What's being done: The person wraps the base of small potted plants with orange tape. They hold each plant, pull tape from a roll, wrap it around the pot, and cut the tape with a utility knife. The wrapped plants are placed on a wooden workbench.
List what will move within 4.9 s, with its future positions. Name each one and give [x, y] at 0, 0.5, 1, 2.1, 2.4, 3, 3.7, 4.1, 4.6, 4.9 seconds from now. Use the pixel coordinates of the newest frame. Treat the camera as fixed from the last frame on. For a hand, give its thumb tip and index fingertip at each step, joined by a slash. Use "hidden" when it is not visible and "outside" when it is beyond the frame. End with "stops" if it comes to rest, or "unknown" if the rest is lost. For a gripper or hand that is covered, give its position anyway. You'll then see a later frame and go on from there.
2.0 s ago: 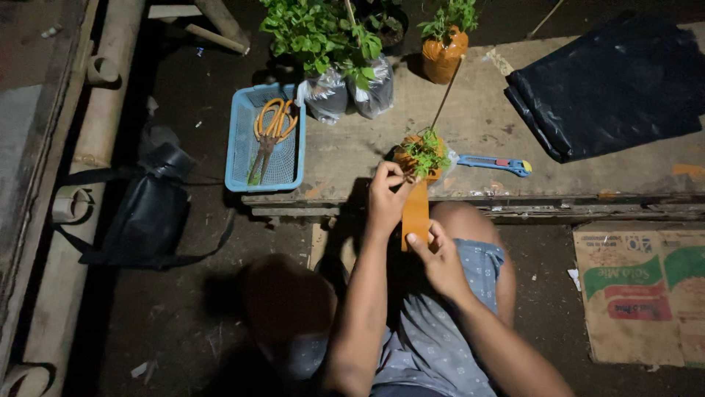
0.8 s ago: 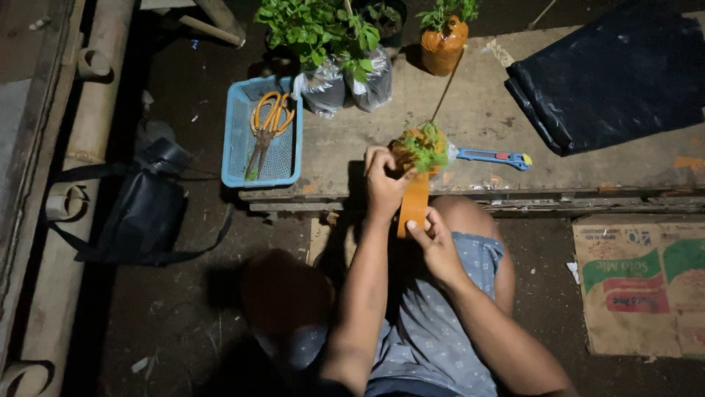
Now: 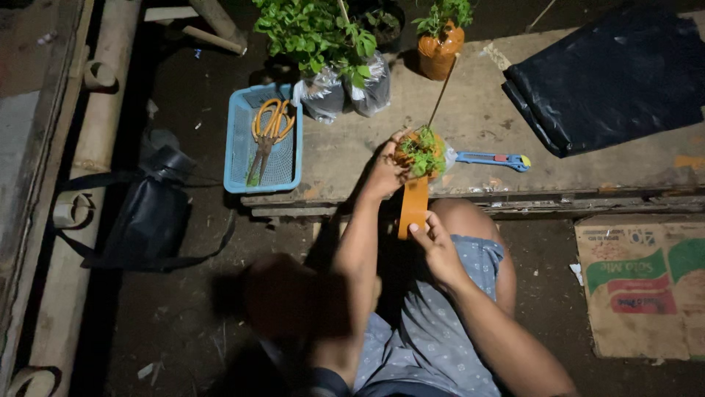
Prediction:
staked seedling in orange-taped bag: [421, 154] [424, 157] [405, 137] [367, 135] [376, 136] [374, 159] [400, 188] [369, 162] [315, 138] [352, 143]
orange tape roll: [413, 218] [418, 220] [422, 212] [398, 210] [398, 209] [389, 210] hidden hidden [349, 211] [369, 221]
left hand: [424, 167]/[414, 120] [439, 178]/[423, 137] [421, 150]/[423, 136] [377, 148]/[365, 122] [384, 157]/[368, 131] [375, 173]/[357, 138] [400, 224]/[381, 137] [381, 209]/[350, 129] [343, 166]/[329, 149] [360, 177]/[355, 142]
right hand: [412, 225]/[408, 218] [423, 218]/[415, 216] [424, 218]/[419, 201] [407, 197]/[399, 207] [408, 197]/[399, 206] [395, 201]/[393, 200] [393, 218]/[387, 208] [370, 206]/[382, 158] [362, 189]/[373, 144] [428, 161]/[396, 136]

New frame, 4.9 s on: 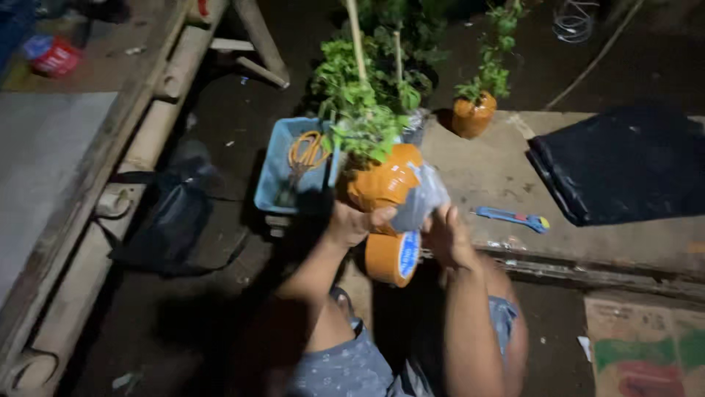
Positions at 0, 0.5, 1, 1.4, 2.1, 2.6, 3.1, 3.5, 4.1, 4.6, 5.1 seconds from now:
staked seedling in orange-taped bag: [388, 182] [405, 199] [406, 188] [379, 176] [369, 182] [386, 193] [396, 199] [434, 208] [432, 220] [411, 238] [416, 245]
orange tape roll: [392, 257] [389, 262] [401, 245] [386, 240] [442, 207] [465, 203] [481, 201] [494, 192] [469, 187] [440, 193] [425, 187]
left hand: [391, 213]/[389, 181] [401, 231]/[394, 174] [423, 233]/[416, 186] [389, 207]/[388, 171] [378, 216]/[378, 165] [388, 231]/[389, 183] [395, 241]/[392, 187] [401, 217]/[412, 197] [397, 239]/[405, 201] [376, 236]/[397, 227] [389, 242]/[409, 214]
right hand: [455, 209]/[424, 182] [438, 231]/[408, 205] [416, 228]/[423, 190] [398, 227]/[399, 221] [465, 208]/[450, 190] [501, 211]/[481, 193] [521, 212]/[502, 201] [493, 207]/[476, 181] [474, 193]/[445, 182] [452, 188]/[432, 184] [461, 186]/[441, 195]

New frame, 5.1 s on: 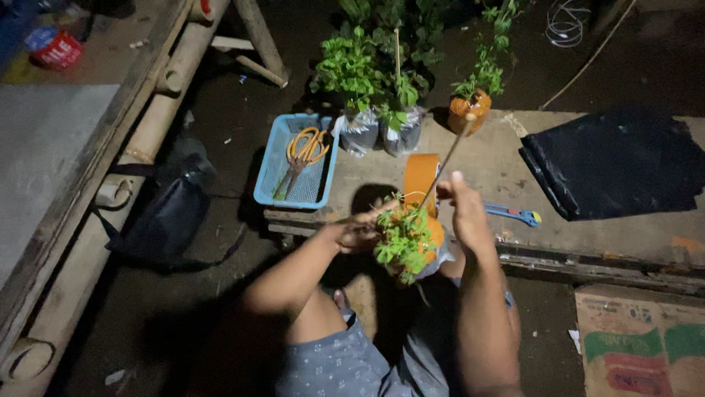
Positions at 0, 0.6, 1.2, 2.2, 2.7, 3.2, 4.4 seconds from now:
staked seedling in orange-taped bag: [413, 239] [401, 230] [387, 215] [403, 214] [405, 207] [399, 194] [396, 190]
orange tape roll: [422, 182] [428, 188] [447, 195] [457, 187] [458, 192] [452, 196] [443, 199]
left hand: [386, 236]/[406, 209] [389, 239]/[392, 200] [376, 220]/[393, 187] [395, 201]/[411, 210] [408, 192]/[409, 204] [409, 186]/[409, 185] [405, 186]/[407, 177]
right hand: [457, 181]/[438, 190] [457, 188]/[441, 185] [488, 188]/[462, 178] [502, 189]/[470, 177] [503, 190]/[478, 187] [498, 188]/[476, 193] [481, 195]/[455, 194]

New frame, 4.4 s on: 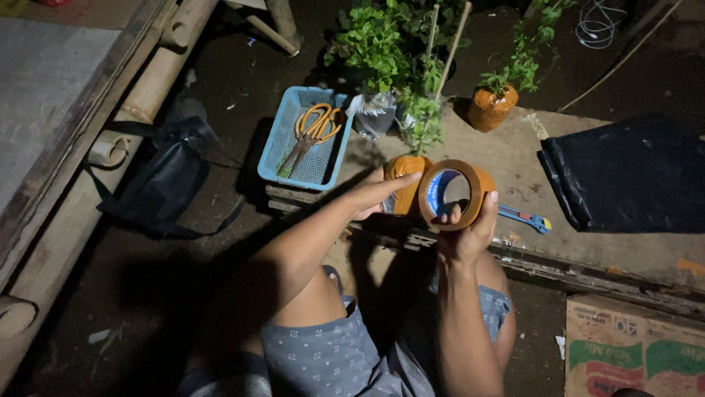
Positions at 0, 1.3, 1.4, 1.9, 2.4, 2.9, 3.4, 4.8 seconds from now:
staked seedling in orange-taped bag: [407, 180] [418, 186] [421, 189] [427, 197] [454, 194] [461, 194] [455, 196] [455, 207]
orange tape roll: [456, 195] [411, 261] [406, 263] [420, 257] [420, 241] [428, 242] [417, 257] [423, 262]
left hand: [417, 177]/[419, 167] [403, 201]/[408, 159] [404, 204]/[409, 163] [418, 196]/[400, 183] [439, 223]/[417, 190] [431, 246]/[425, 217] [430, 258]/[430, 216] [437, 269]/[449, 247]
right hand: [496, 196]/[469, 192] [423, 199]/[430, 159] [412, 218]/[433, 168] [422, 204]/[428, 186] [438, 195]/[452, 184] [443, 202]/[463, 186] [446, 206]/[459, 183] [519, 221]/[524, 207]

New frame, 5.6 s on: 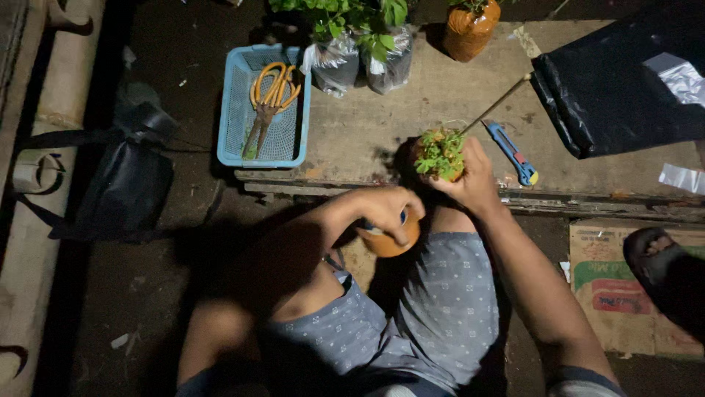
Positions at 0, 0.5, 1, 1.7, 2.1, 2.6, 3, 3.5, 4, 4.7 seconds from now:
staked seedling in orange-taped bag: [441, 157] [447, 147] [478, 168] [460, 179] [471, 172] [476, 149] stops
orange tape roll: [389, 230] [355, 227] [359, 220] [408, 242] [409, 230] [409, 213] [418, 189] [427, 186] [449, 204] [446, 203]
left hand: [405, 245]/[420, 216] [370, 239]/[373, 219] [373, 238]/[394, 172] [430, 255]/[413, 183] [431, 243]/[432, 199] [431, 226]/[434, 155] [427, 198]/[423, 129] [443, 151]/[435, 122] [497, 121]/[501, 88] [482, 125]/[476, 87]
right hand: [428, 177]/[445, 136] [426, 169]/[452, 127] [501, 189]/[470, 138] [477, 198]/[477, 151] [458, 180]/[480, 150] [470, 146]/[473, 141] [489, 184]/[493, 169] [413, 225]/[418, 207] [454, 194]/[449, 203] [447, 205]/[444, 203]

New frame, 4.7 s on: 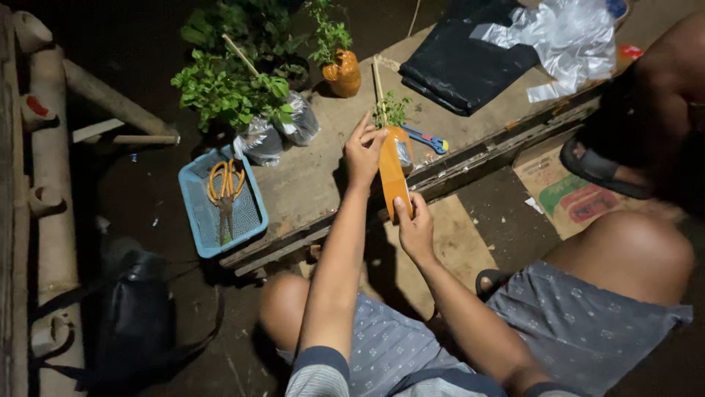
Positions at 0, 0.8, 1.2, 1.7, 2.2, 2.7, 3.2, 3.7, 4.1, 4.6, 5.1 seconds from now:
staked seedling in orange-taped bag: [395, 146] [398, 136] [382, 152] [389, 167] [303, 148] [310, 161] [323, 176] stops
orange tape roll: [398, 198] hidden hidden hidden [361, 136] [372, 134] [369, 144] [365, 201] stops
left hand: [389, 129]/[369, 107] [413, 142]/[363, 113] [409, 146]/[330, 146] [418, 174]/[351, 157] [348, 174]/[306, 128] [347, 194]/[292, 142] [349, 201]/[339, 179] [324, 184]/[325, 165] [330, 195]/[329, 198] [344, 180]/[341, 180] [331, 171]/[317, 170]
right hand: [398, 199]/[397, 200] [387, 202]/[394, 190] [380, 198]/[379, 180] [378, 195]/[376, 180] [396, 168]/[376, 156] [415, 141]/[383, 122] [399, 135]/[378, 133] [390, 189]/[370, 188] [384, 201]/[359, 209] [391, 211]/[403, 240] [361, 201]/[353, 198]

